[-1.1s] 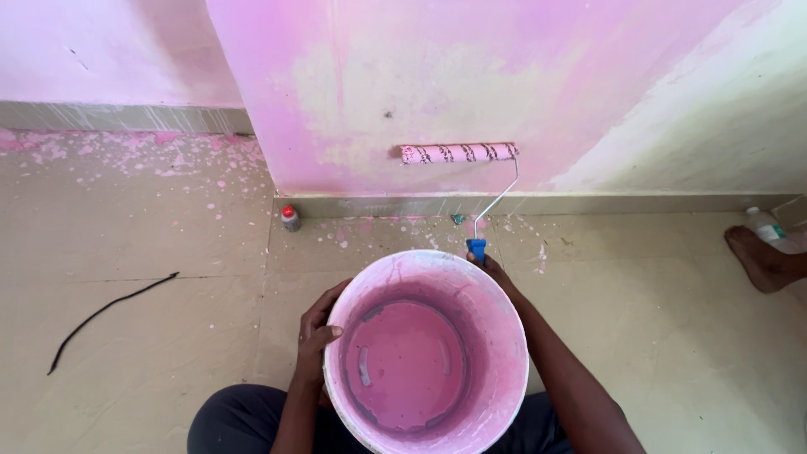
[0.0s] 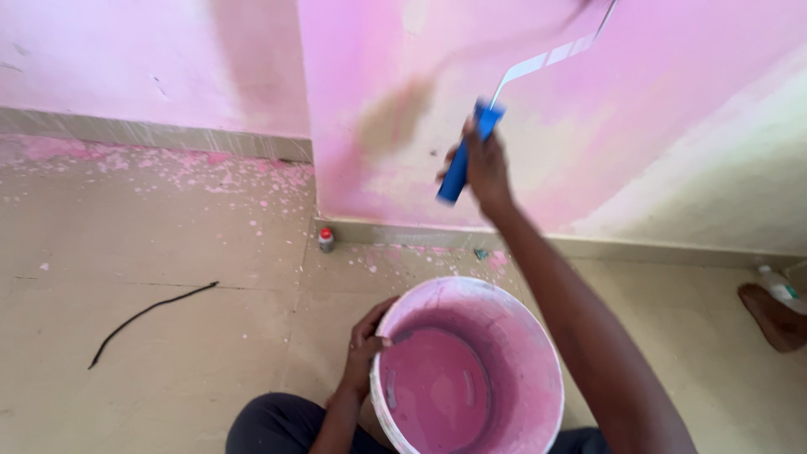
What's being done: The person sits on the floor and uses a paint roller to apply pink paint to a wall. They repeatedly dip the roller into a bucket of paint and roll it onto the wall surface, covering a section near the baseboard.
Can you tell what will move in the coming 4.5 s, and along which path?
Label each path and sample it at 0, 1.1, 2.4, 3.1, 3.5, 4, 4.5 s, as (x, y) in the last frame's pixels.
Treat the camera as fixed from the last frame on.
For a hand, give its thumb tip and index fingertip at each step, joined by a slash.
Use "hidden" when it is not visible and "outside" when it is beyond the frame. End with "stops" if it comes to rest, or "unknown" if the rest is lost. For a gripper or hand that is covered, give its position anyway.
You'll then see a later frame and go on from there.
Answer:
paint roller with blue handle: (496, 98) outside outside (385, 164) (382, 155) outside (377, 136)
white bucket of pink paint: (465, 370) (471, 359) (472, 359) (462, 361) (464, 358) (474, 351) (468, 355)
left hand: (387, 343)/(397, 299) (395, 341)/(408, 297) (397, 340)/(408, 296) (399, 339)/(411, 295) stops
right hand: (470, 127)/(467, 139) outside outside/(518, 12) (364, 198)/(379, 210) (364, 189)/(378, 208) outside (359, 170)/(369, 192)

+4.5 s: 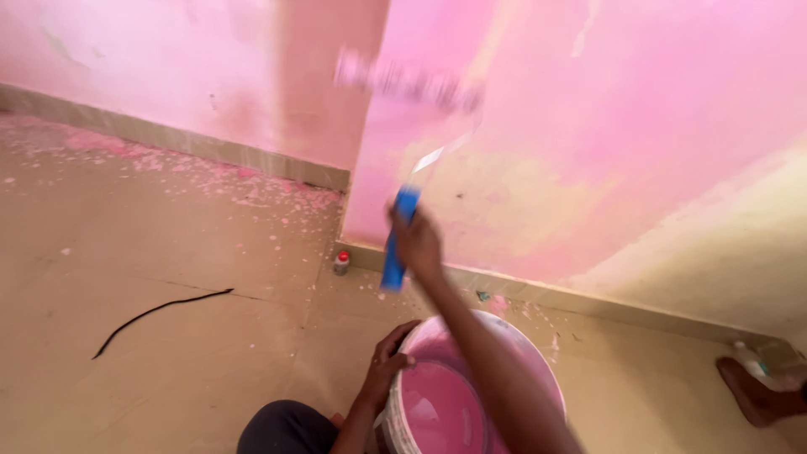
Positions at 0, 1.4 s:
paint roller with blue handle: (412, 177) (484, 22)
right hand: (393, 204)/(397, 224) (474, 12)/(464, 38)

